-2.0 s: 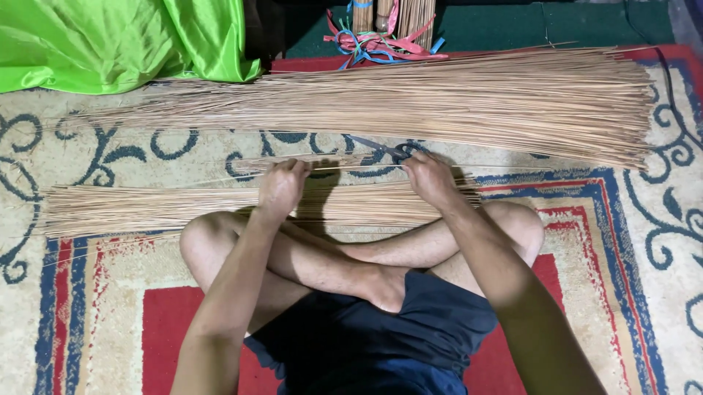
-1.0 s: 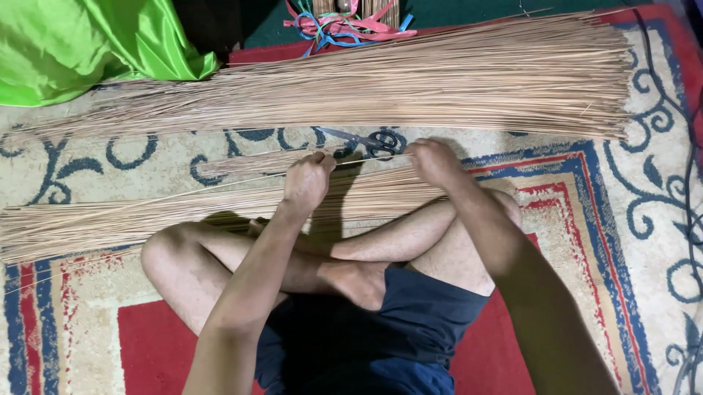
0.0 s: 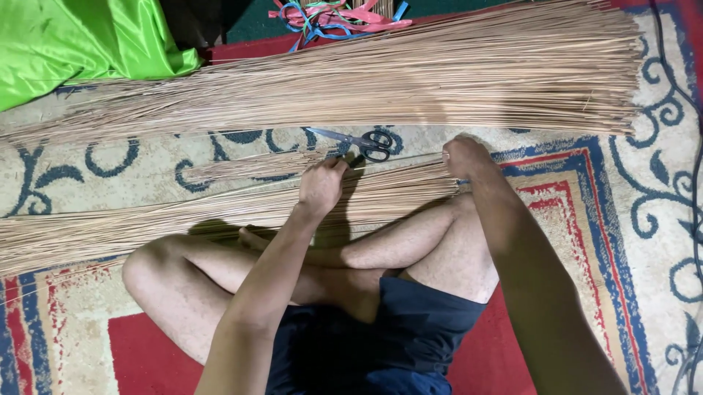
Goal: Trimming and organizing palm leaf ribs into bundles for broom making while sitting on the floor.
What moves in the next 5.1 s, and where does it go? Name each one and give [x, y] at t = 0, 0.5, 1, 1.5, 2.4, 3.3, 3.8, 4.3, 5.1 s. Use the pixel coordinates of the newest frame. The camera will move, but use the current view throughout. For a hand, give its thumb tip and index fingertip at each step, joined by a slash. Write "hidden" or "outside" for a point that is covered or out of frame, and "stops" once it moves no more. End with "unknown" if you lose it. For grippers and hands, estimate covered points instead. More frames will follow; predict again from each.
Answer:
thin palm leaf rib: [258, 191] [224, 185] [222, 200] [218, 198] [219, 200] [215, 188] [266, 186] [321, 190] [397, 174]
left hand: [336, 175]/[343, 169] [315, 160]/[317, 158] [315, 177]/[317, 174] [310, 173]/[316, 176] [305, 178]/[309, 186] [302, 185]/[304, 186] [323, 190]/[325, 188] [307, 200]/[311, 197] [308, 192]/[311, 189]
right hand: [448, 161]/[446, 154] [438, 132]/[438, 122] [437, 144]/[449, 132] [434, 143]/[444, 135] [428, 147]/[438, 138] [378, 178]/[369, 175] [348, 188]/[346, 187] [375, 193]/[371, 188] [370, 185]/[365, 180]

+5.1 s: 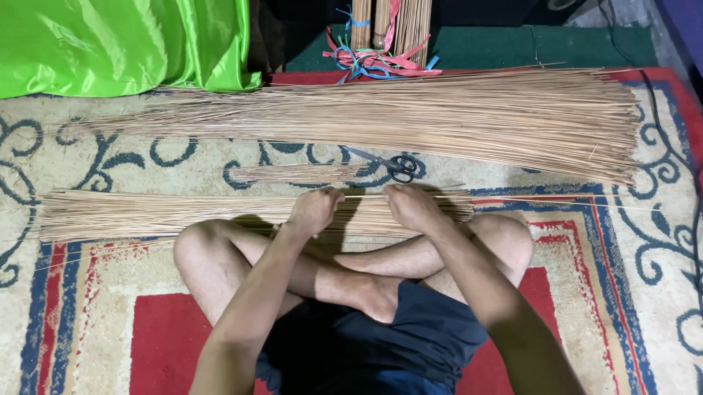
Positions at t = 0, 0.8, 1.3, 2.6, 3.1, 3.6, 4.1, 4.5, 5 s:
black-handled scissors: [386, 162] [386, 162] [386, 162] [386, 164] [394, 154] [367, 147] [353, 156] [351, 158] [344, 161]
thin palm leaf rib: [417, 195] [470, 210] [474, 209] [483, 210] [426, 215] [399, 205] [393, 206] [391, 204] [397, 205]
left hand: [336, 203]/[338, 201] [329, 206]/[332, 204] [324, 191]/[319, 189] [335, 188]/[339, 177] [338, 183]/[342, 173] [342, 181]/[348, 171] [346, 181]/[352, 172] [347, 182]/[353, 172] [344, 187]/[349, 178]
right hand: [392, 202]/[388, 198] [396, 210]/[393, 206] [358, 194]/[354, 199] [406, 181]/[409, 167] [417, 171]/[418, 161] [380, 158]/[395, 151] [367, 164]/[383, 156] [366, 165]/[384, 153] [362, 167]/[371, 152]

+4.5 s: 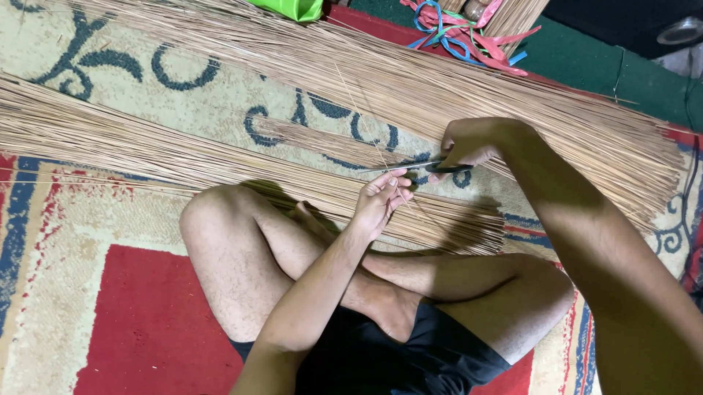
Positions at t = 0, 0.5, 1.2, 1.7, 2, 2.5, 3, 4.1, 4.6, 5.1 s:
black-handled scissors: [422, 166] [409, 164] [405, 137] [437, 165] [441, 173] stops
thin palm leaf rib: [434, 224] [437, 224] [451, 235] [483, 250] [512, 257] [499, 253] [481, 235] [343, 184] [322, 180] hidden
left hand: [393, 179]/[402, 169] [384, 180]/[392, 170] [376, 181]/[382, 171] [376, 183]/[382, 173] [359, 168]/[363, 157] [351, 152]/[298, 134] [365, 196]/[366, 199] [357, 203]/[363, 196] [347, 196]/[353, 194] [346, 193]/[344, 190]
right hand: [437, 182]/[458, 174] [428, 180]/[444, 167] [423, 160]/[430, 157] [448, 185]/[450, 170] [434, 205]/[427, 217] [438, 221]/[430, 224] [437, 227]/[430, 220] [422, 214]/[422, 210] [424, 210]/[422, 204] [418, 212]/[417, 208]

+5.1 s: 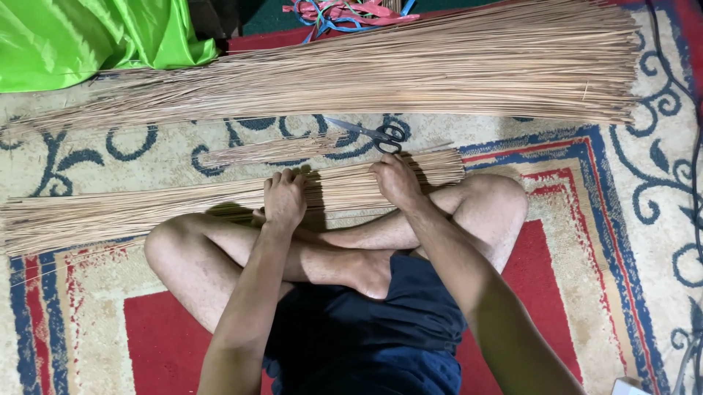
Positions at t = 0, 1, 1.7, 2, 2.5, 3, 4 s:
thin palm leaf rib: hidden hidden hidden hidden [323, 116] [378, 131] [333, 161]
left hand: [301, 186]/[300, 185] [304, 181]/[296, 175] [296, 134]/[294, 123] [296, 116]/[299, 113] [297, 118]/[297, 115] [307, 143]/[310, 133] [314, 166]/[314, 166]
right hand: [375, 175]/[373, 172] [437, 148]/[453, 147] [357, 128]/[358, 122] [347, 123]/[346, 119] [344, 126]/[344, 114] [332, 143]/[332, 142] [358, 163]/[356, 161]

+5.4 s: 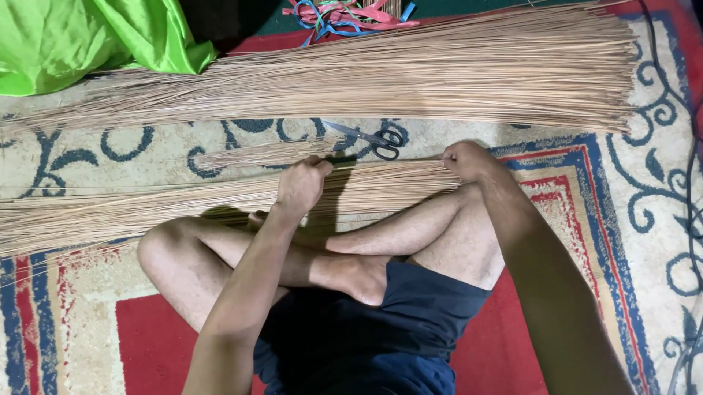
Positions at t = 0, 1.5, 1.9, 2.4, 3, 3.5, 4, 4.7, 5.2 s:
thin palm leaf rib: [258, 180] [263, 177] [247, 175] [241, 175] [242, 187] [243, 188] [241, 189] [239, 190] [235, 182]
left hand: [323, 171]/[326, 174] [331, 169]/[332, 172] [320, 161]/[323, 160] [313, 162]/[319, 161] [323, 171]/[325, 173] [324, 169]/[328, 174] [318, 171]/[327, 178] [320, 169]/[322, 180] [340, 183]/[340, 181]
right hand: [444, 164]/[444, 163] [458, 165]/[461, 156] [461, 128]/[465, 121] [457, 139]/[474, 126] [473, 137]/[474, 130] [462, 137]/[474, 126] [461, 140]/[473, 128] [469, 134]/[487, 123] [364, 180]/[362, 182]

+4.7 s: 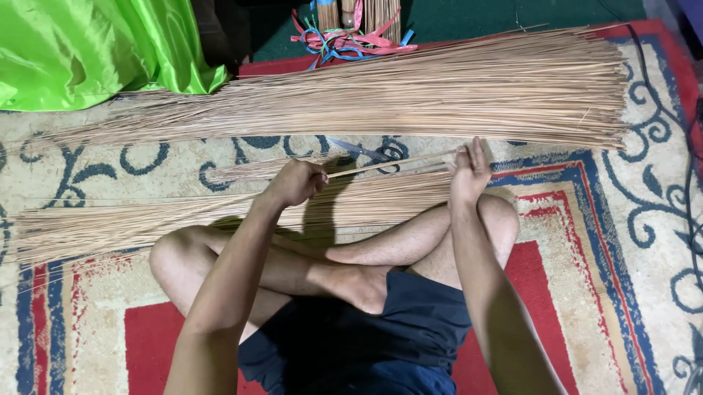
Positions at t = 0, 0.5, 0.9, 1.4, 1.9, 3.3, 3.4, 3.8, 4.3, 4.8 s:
thin palm leaf rib: [244, 197] [241, 191] [273, 176] [297, 188] [334, 181] [453, 171] [454, 175] [450, 186] [443, 181] [451, 181]
left hand: [321, 179]/[324, 189] [340, 193]/[341, 191] [306, 181]/[311, 179] [332, 189]/[337, 187] [303, 193]/[305, 190] [304, 188]/[307, 187] [304, 191]/[307, 191] [308, 193]/[314, 194] [303, 192]/[297, 193] [300, 172]/[300, 157]
right hand: [463, 147]/[481, 137] [364, 190]/[362, 192] [402, 183]/[391, 180] [367, 192]/[364, 193] [401, 185]/[398, 185] [419, 175]/[417, 174] [411, 181]/[408, 181] [340, 194]/[339, 195] [334, 177]/[331, 184] [340, 175]/[336, 184]

